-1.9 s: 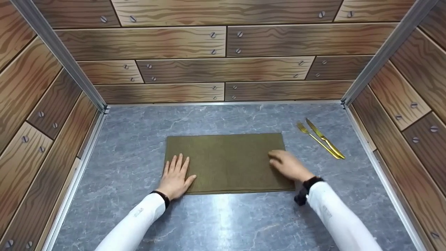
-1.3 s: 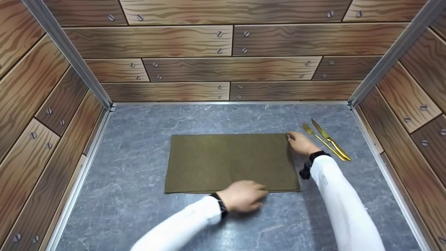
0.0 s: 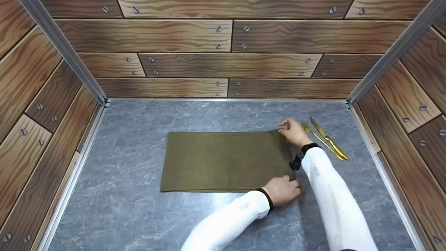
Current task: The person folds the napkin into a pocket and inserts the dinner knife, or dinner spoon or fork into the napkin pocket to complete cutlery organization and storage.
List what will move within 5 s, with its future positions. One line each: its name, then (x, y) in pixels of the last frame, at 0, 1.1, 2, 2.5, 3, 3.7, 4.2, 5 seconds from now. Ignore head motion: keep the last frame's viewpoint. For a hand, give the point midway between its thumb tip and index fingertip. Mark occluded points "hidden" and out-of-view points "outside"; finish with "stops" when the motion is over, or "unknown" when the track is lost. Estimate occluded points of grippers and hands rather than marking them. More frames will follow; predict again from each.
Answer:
olive green cloth napkin: (229, 160) (229, 161) (264, 165) (255, 161) (248, 163) (240, 165) (238, 165) (237, 166)
left hand: (299, 195) (298, 187) (316, 177) (273, 181) (241, 181) (220, 185) (216, 185) (212, 183)
right hand: (285, 132) (290, 131) (316, 120) (278, 119) (245, 124) (230, 134) (227, 140) (226, 141)

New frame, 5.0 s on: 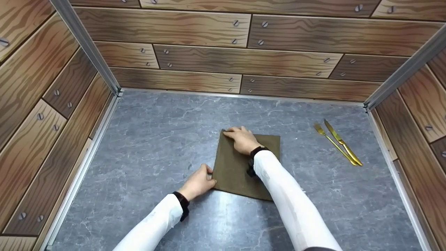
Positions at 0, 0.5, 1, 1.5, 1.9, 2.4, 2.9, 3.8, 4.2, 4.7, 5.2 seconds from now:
left hand: (220, 179) (225, 163) (231, 157) (230, 157) (230, 156) (239, 145) (237, 145) (245, 159) (244, 167) unknown
right hand: (236, 138) (236, 139) (240, 135) (266, 127) (269, 128) (267, 144) (267, 146) (267, 147) (266, 146) (259, 161) (264, 166)

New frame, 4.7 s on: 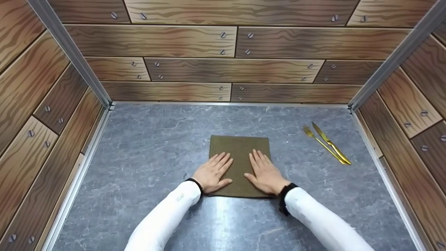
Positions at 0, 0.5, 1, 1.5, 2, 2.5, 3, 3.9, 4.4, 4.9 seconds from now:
right hand: (253, 165) (258, 170) (259, 170) (259, 170) (261, 178) (271, 205) (274, 196) (272, 155) (265, 142) (263, 142)

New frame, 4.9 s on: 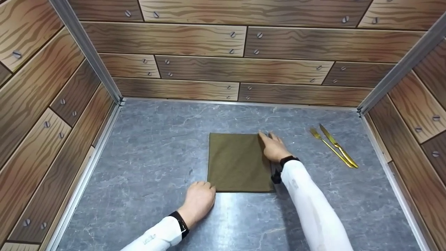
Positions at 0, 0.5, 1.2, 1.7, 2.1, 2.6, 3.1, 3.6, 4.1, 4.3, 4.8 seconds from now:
left hand: (220, 192) (228, 190) (266, 191) (256, 172) (242, 159) (225, 149) (222, 149) stops
right hand: (269, 142) (278, 165) (287, 185) (280, 182) (264, 192) (264, 193) (265, 193) (265, 193) (265, 193) (265, 193) (258, 169)

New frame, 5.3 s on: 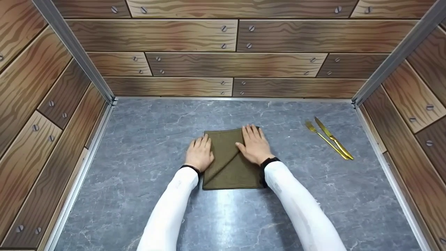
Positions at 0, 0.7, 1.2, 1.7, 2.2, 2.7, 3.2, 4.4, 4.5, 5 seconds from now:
left hand: (218, 148) (218, 148) (218, 148) (238, 158) (236, 171) (237, 172) unknown
right hand: (246, 138) (254, 141) (255, 141) (256, 142) (257, 142) (244, 150) (243, 156) (255, 140) (255, 140) unknown

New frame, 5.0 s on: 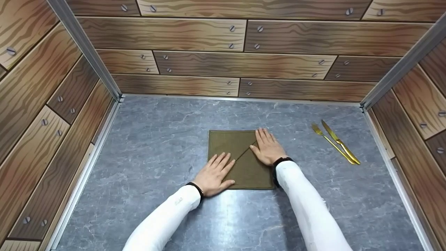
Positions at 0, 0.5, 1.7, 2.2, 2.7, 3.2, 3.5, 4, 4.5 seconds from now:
olive green cloth napkin: (240, 159) (240, 159) (242, 160) (250, 161) (253, 163) (254, 164) (248, 160) (207, 131) (208, 153)
left hand: (240, 173) (234, 170) (223, 178) (235, 175) (242, 178) (240, 177) (236, 175) (216, 157) (228, 172)

